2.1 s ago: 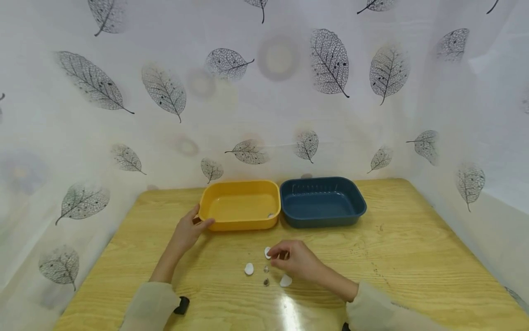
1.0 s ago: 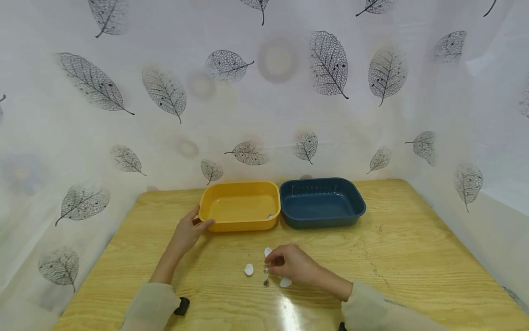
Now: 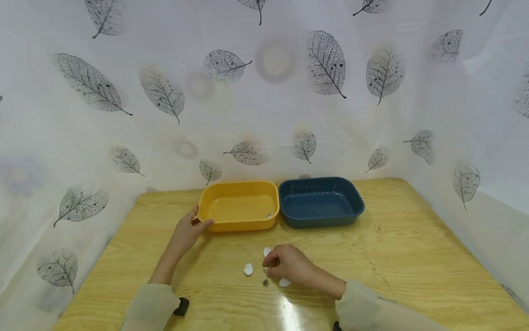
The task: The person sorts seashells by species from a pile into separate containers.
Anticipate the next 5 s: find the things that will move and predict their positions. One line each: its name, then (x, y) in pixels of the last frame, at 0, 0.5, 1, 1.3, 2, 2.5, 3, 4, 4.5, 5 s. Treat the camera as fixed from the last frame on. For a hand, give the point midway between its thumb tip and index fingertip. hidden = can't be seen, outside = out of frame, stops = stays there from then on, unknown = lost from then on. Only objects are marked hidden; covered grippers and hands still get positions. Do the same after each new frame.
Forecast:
small pale seashell: (265, 270) (265, 269) (265, 269) (265, 269) (266, 228) (268, 211) (268, 217) stops
right hand: (265, 272) (264, 270) (264, 270) (264, 270) (265, 229) (265, 210) (268, 209) (268, 266) (266, 276) (266, 282)

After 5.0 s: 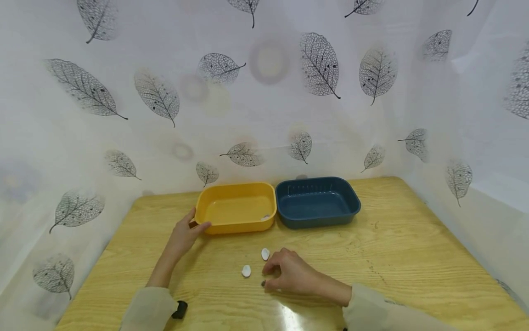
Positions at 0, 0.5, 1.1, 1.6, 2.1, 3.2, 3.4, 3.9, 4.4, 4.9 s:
small brown-gray seashell: (263, 284) (263, 284) (264, 284) (263, 283) (263, 283) (262, 279) (263, 269) (262, 234) (262, 208) (262, 201)
right hand: (263, 283) (265, 285) (265, 286) (263, 287) (263, 287) (261, 276) (261, 265) (262, 234) (261, 208) (260, 201)

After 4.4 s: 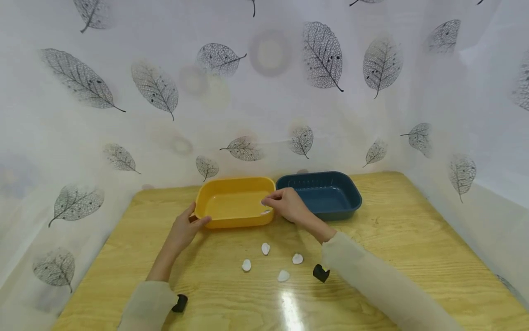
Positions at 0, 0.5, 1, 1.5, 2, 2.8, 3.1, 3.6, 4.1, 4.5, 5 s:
white seashell: (298, 259) (298, 259) (298, 259) (298, 259) (298, 259) (298, 259) (298, 259) (297, 259) (297, 259) (296, 257) (301, 244)
right hand: (261, 203) (261, 196) (265, 190) (280, 199) (295, 220) (300, 248) (298, 255) (296, 260) (296, 261) (295, 260) (299, 247)

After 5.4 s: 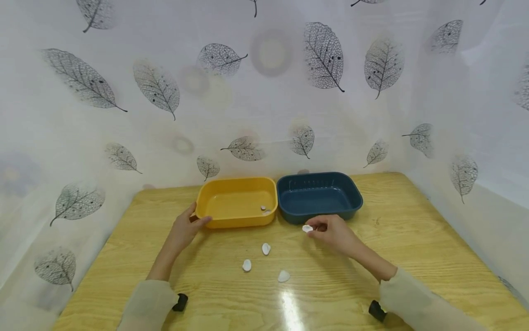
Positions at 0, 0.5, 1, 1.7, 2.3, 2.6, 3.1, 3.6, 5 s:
white seashell: (308, 228) (317, 208) (330, 197) hidden hidden hidden hidden hidden hidden
right hand: (305, 231) (316, 211) (329, 200) (331, 197) (307, 227) (299, 241) (289, 259) (282, 270) (283, 279)

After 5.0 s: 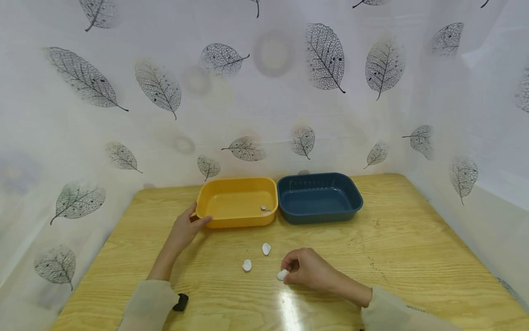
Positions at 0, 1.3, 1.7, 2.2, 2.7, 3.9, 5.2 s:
smooth white seashell: (283, 275) (295, 201) (292, 211) stops
right hand: (283, 279) (296, 204) (295, 198) (277, 223) (272, 239) (267, 249) (267, 249)

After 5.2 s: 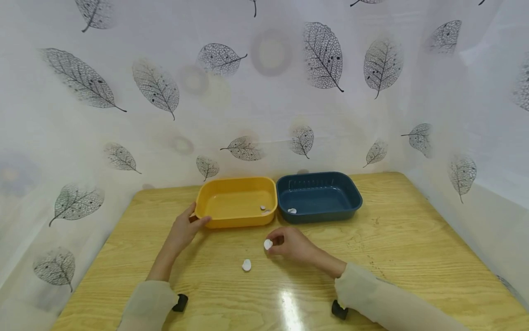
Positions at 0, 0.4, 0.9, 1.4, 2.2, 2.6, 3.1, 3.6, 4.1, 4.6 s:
white oval seashell: (268, 245) (279, 225) (297, 201) (317, 193) (344, 202) stops
right hand: (266, 248) (278, 229) (297, 204) (316, 195) (299, 208) (285, 224) (270, 240) (254, 253) (248, 263) (245, 267)

